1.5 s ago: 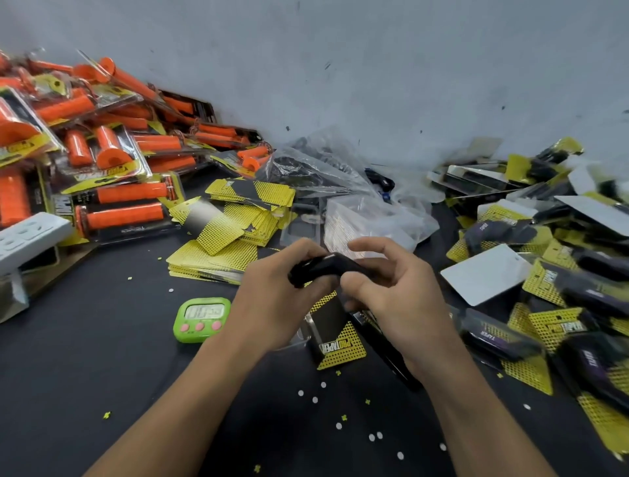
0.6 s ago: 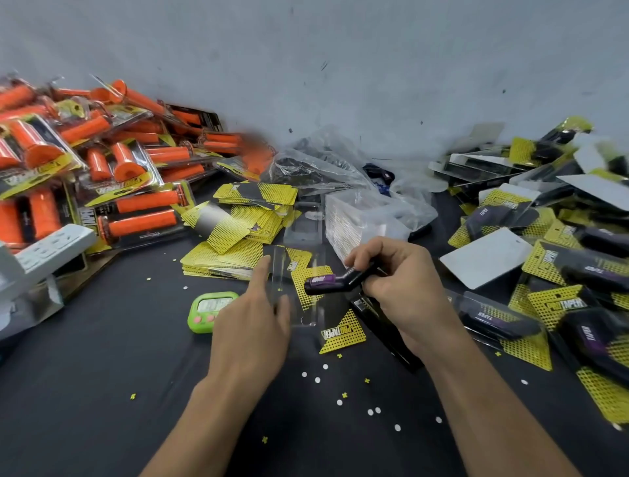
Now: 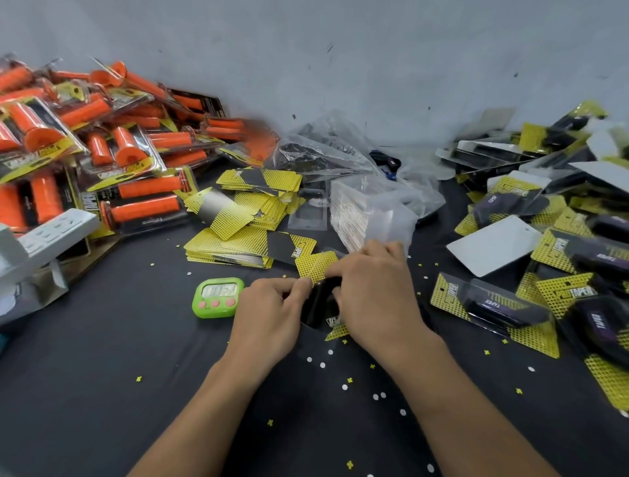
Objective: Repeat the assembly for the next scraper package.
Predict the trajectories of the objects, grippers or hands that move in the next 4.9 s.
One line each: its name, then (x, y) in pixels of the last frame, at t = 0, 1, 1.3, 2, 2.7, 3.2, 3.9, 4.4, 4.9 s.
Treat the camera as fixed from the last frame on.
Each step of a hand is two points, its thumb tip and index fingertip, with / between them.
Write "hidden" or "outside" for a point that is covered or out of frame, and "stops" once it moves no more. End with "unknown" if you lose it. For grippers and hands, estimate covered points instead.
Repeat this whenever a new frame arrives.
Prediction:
black angled scraper: (319, 298) (287, 274) (290, 275) (319, 274) (314, 279) (310, 267) (328, 271) (330, 266) (338, 256)
clear plastic blister shell: (313, 329) (288, 284) (296, 283) (323, 277) (319, 284) (313, 269) (328, 270) (333, 269) (333, 255)
yellow backing card with white back: (322, 280) (331, 271) (351, 255) (312, 337) (307, 365) (336, 329) (344, 355) (348, 346) (346, 341)
left hand: (303, 277)/(291, 309) (270, 284)/(259, 254) (274, 284)/(264, 253) (294, 295)/(305, 286) (295, 296)/(294, 271) (290, 287)/(295, 281) (299, 293)/(305, 285) (312, 290)/(322, 279) (310, 294)/(313, 273)
right hand: (339, 287)/(326, 285) (344, 329)/(301, 254) (381, 286)/(365, 260) (348, 348)/(340, 362) (333, 360)/(334, 377) (361, 350)/(342, 344) (346, 328)/(335, 319) (351, 309)/(341, 333) (342, 300)/(339, 324)

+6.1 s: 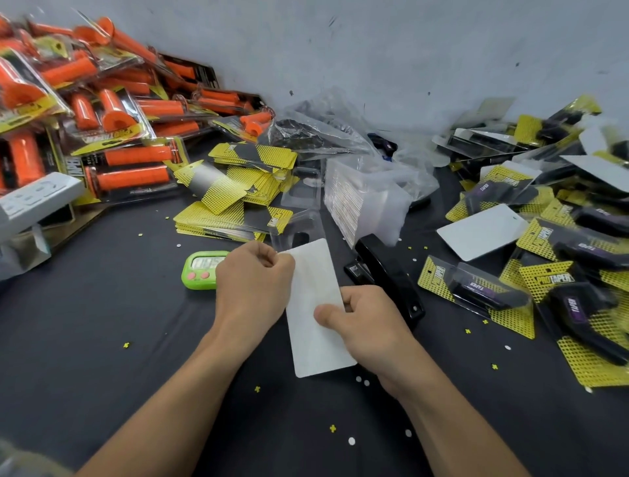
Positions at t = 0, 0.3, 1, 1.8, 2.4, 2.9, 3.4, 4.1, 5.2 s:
black angled scraper: hidden hidden hidden (306, 255) (279, 235) (260, 226) (283, 230) (279, 232) hidden
clear plastic blister shell: (298, 230) (306, 221) (307, 242) (309, 267) (280, 245) (268, 233) (289, 233) (282, 235) hidden
yellow backing card with white back: (316, 307) (317, 288) (326, 251) (310, 265) (284, 241) (266, 229) (293, 229) (288, 233) (573, 171)
black stapler: (385, 277) (385, 277) (385, 277) (385, 277) (361, 270) (336, 292) (330, 294) (346, 286) (365, 301)
left hand: (278, 255)/(280, 266) (289, 254)/(286, 265) (298, 248)/(288, 238) (312, 275)/(315, 253) (284, 250)/(284, 224) (267, 238)/(266, 211) (289, 246)/(297, 219) (287, 243)/(290, 218) (326, 151)/(327, 135)
right hand: (316, 310)/(314, 317) (319, 279)/(322, 315) (335, 294)/(340, 302) (327, 298)/(336, 282) (355, 270)/(362, 258) (321, 323)/(333, 280) (318, 322)/(322, 285) (335, 300)/(331, 272) (446, 136)/(434, 130)

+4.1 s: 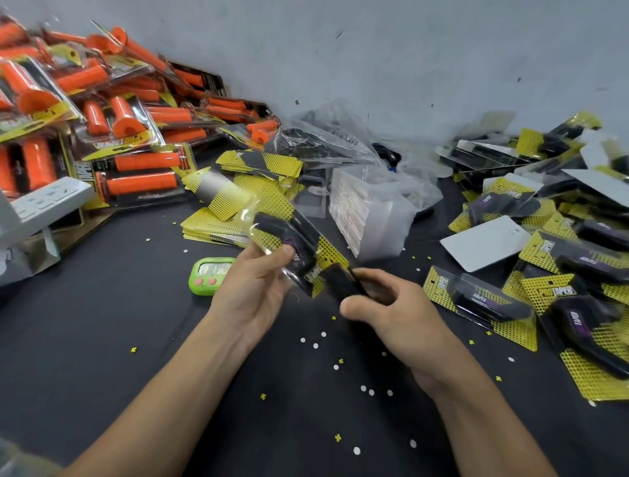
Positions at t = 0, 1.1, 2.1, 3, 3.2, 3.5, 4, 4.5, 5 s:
yellow backing card with white back: (293, 241) (574, 186) stops
black stapler: (352, 295) (376, 294) stops
clear plastic bag of scrapers: (328, 139) (328, 139) (326, 128) (351, 128) (357, 128) (359, 120) (357, 129) stops
handful of black scrapers: hidden hidden (332, 175) (439, 133) (419, 201) (403, 198) (395, 197) (411, 206) (439, 222)
clear plastic blister shell: (311, 199) (311, 199) (311, 199) hidden hidden hidden (318, 195) (281, 240) (304, 265)
left hand: (295, 252)/(297, 227) (333, 162)/(335, 146) (316, 183)/(320, 171) (335, 129)/(339, 132) (341, 131)/(350, 113) (319, 163)/(301, 171) (325, 166)/(322, 167) (273, 213)/(271, 216) (256, 234)/(275, 224)
right hand: (343, 310)/(337, 281) (451, 150)/(440, 144) (335, 189)/(329, 167) (436, 130)/(428, 113) (411, 213)/(402, 199) (392, 201)/(397, 181) (400, 203)/(391, 193) (398, 154)/(381, 155) (265, 305)/(274, 270)

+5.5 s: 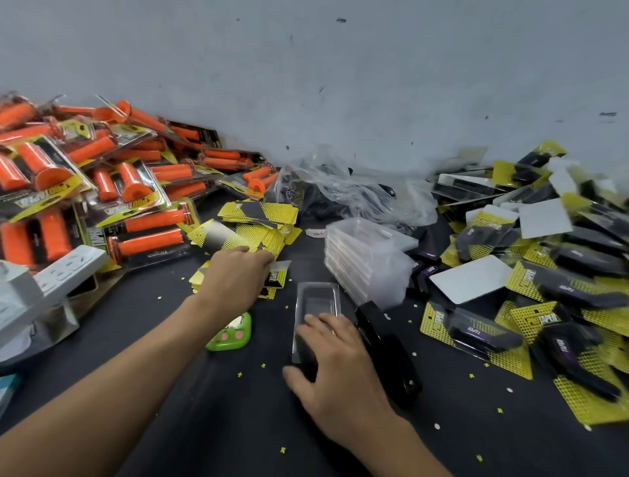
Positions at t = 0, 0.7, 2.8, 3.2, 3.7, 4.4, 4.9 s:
clear plastic blister shell: (316, 317) (318, 322) (320, 336) (318, 298) (320, 315) (321, 325) (325, 318)
yellow backing card with white back: (258, 275) (246, 279) (327, 322) (336, 388) (311, 451) (346, 397) (325, 353)
black angled scraper: hidden hidden hidden (319, 299) (317, 308) (319, 322) (322, 318)
yellow and black backing card: hidden (219, 288) (241, 299) stops
left hand: (261, 266)/(263, 271) (270, 252)/(283, 242) (303, 281)/(308, 281) (321, 310)/(293, 273) (308, 301)/(282, 278) (308, 305)/(316, 309) (304, 365)/(307, 349)
right hand: (288, 364)/(295, 332) (410, 288)/(408, 282) (315, 380)/(338, 340) (369, 407)/(341, 384) (348, 373)/(340, 368) (359, 347)/(357, 361) (324, 372)/(330, 355)

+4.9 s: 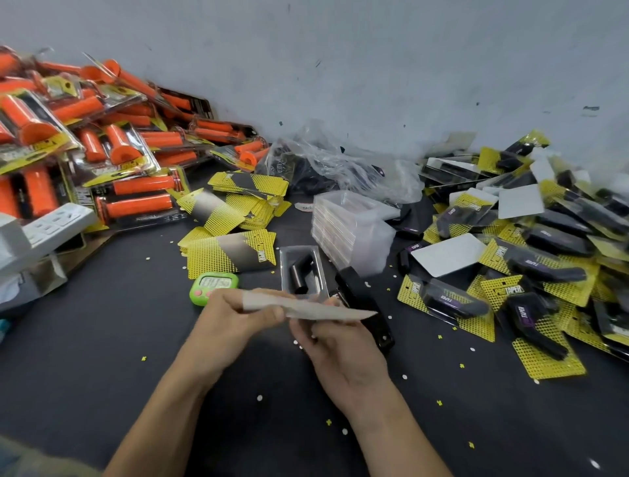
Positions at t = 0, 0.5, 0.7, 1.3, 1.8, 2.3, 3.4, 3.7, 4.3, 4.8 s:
clear plastic blister shell: (303, 272) (303, 272) (299, 263) (309, 267) (308, 267) (306, 279) (290, 268) (298, 263) (299, 258) (286, 295)
yellow backing card with white back: (307, 308) (297, 309) (312, 320) (319, 315) (319, 315) (313, 315) (308, 326) (309, 333) (301, 316) (291, 297)
black angled scraper: (300, 272) (300, 272) (301, 264) (311, 266) (310, 266) (307, 275) (289, 267) (297, 266) (303, 264) hidden
left hand: (286, 317)/(290, 304) (265, 251)/(267, 235) (272, 275)/(275, 260) (285, 279)/(285, 272) (294, 282)/(288, 260) (283, 289)/(287, 274) (279, 291)/(274, 269) (285, 291)/(276, 247) (293, 277)/(289, 267) (280, 265)/(281, 254)
right hand: (304, 326)/(311, 310) (312, 317)/(309, 334) (328, 333)/(312, 334) (329, 343)/(312, 330) (330, 346)/(313, 338) (329, 343)/(307, 328) (321, 344)/(311, 324) (317, 322)/(302, 314) (299, 308)/(295, 321) (300, 309)/(297, 335)

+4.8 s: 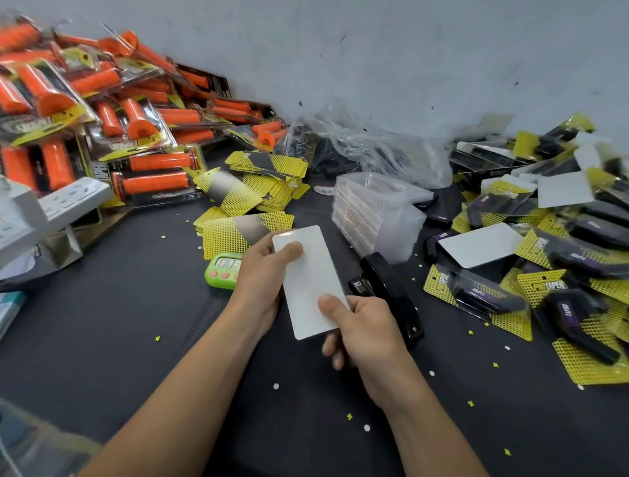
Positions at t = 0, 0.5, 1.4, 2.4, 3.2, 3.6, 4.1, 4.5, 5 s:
black stapler: (389, 295) (389, 295) (372, 287) (353, 289) (357, 293) (375, 305) stops
clear plastic blister shell: (310, 277) (321, 249) (307, 246) (315, 241) (321, 247) (308, 242) (433, 189) hidden hidden
yellow backing card with white back: (312, 281) (313, 256) (304, 243) (318, 234) (323, 237) (309, 238) (433, 185) hidden hidden
black angled scraper: hidden hidden (304, 241) (312, 240) (319, 243) (304, 233) (434, 183) hidden hidden
left hand: (300, 247)/(302, 235) (295, 234)/(299, 241) (305, 259)/(306, 228) (318, 256)/(306, 226) (321, 256)/(327, 234) (300, 244)/(307, 217) (303, 233)/(314, 220) (314, 244)/(314, 238) (295, 244)/(286, 228)
right hand: (321, 295)/(317, 322) (329, 291)/(332, 307) (370, 266)/(374, 292) (336, 314)/(350, 271) (346, 302)/(356, 273) (380, 260)/(378, 260) (443, 229)/(435, 233) (427, 238)/(421, 227) (388, 189)/(371, 165)

